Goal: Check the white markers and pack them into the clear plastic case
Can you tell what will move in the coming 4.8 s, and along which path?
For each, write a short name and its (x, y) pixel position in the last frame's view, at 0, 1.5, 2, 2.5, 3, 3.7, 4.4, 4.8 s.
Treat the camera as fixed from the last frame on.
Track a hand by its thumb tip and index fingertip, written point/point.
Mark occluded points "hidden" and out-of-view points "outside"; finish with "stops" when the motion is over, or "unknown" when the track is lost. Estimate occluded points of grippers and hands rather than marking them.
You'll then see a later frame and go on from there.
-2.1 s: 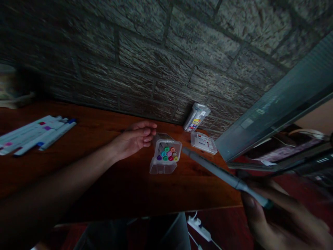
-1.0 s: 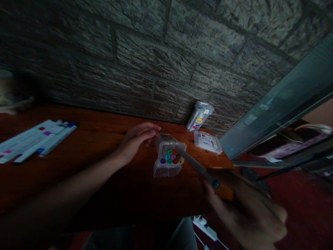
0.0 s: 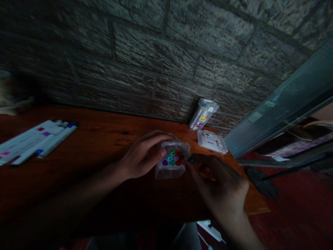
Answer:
clear plastic marker case with hinged lid: (172, 158) (172, 158) (172, 157) (173, 156) (173, 156) (167, 144) (163, 135) (165, 136)
left hand: (167, 151)/(176, 140) (167, 151)/(175, 142) (168, 151)/(175, 142) (156, 149)/(172, 133) (166, 153)/(175, 138) (162, 145)/(164, 131) (159, 143)/(149, 131) (160, 146)/(158, 127)
right hand: (188, 162)/(192, 160) (190, 159)/(185, 155) (198, 149)/(194, 149) (180, 129)/(179, 129) (180, 130)/(179, 133) (180, 129)/(176, 138) (180, 153)/(174, 150) (186, 153)/(179, 150)

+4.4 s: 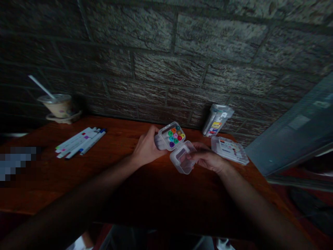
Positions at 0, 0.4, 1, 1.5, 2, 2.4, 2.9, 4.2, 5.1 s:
clear plastic marker case with hinged lid: (172, 140) (173, 141) (173, 137) (177, 140) (179, 145) (180, 146) (178, 165) stops
left hand: (168, 148)/(160, 136) (169, 151)/(167, 133) (175, 152)/(169, 131) (175, 155)/(172, 133) (185, 164)/(179, 135) (186, 162)/(178, 134) (179, 159)/(172, 125) (181, 158)/(179, 134) (180, 155)/(176, 132)
right hand: (188, 158)/(182, 155) (194, 159)/(187, 156) (205, 130)/(187, 138) (210, 121)/(194, 131) unknown

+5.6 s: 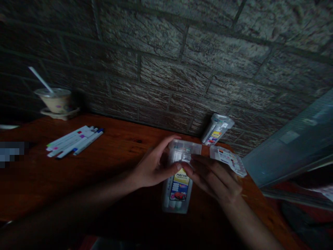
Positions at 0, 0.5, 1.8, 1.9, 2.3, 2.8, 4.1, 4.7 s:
clear plastic marker case with hinged lid: (181, 177) (181, 178) (182, 181) (183, 181) (181, 179) (182, 180) (185, 169) (188, 166)
left hand: (182, 167)/(180, 139) (182, 172)/(182, 140) (188, 173)/(183, 142) (189, 171)/(183, 143) (189, 166)/(183, 145) (189, 168)/(184, 145) (192, 171)/(184, 146) (191, 177)/(186, 146)
right hand: (189, 167)/(186, 165) (195, 165)/(196, 163) (191, 171)/(188, 150) (189, 169)/(187, 150) (188, 165)/(187, 149) (190, 167)/(188, 151) (191, 168)/(191, 141) (188, 178)/(193, 142)

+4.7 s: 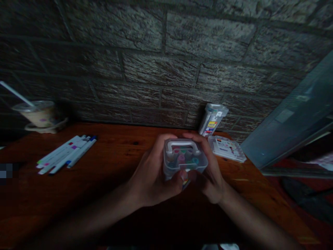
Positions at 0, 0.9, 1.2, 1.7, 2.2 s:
left hand: (189, 173)/(180, 141) (189, 174)/(180, 143) (189, 174)/(180, 146) (186, 180)/(179, 140) (186, 171)/(178, 138)

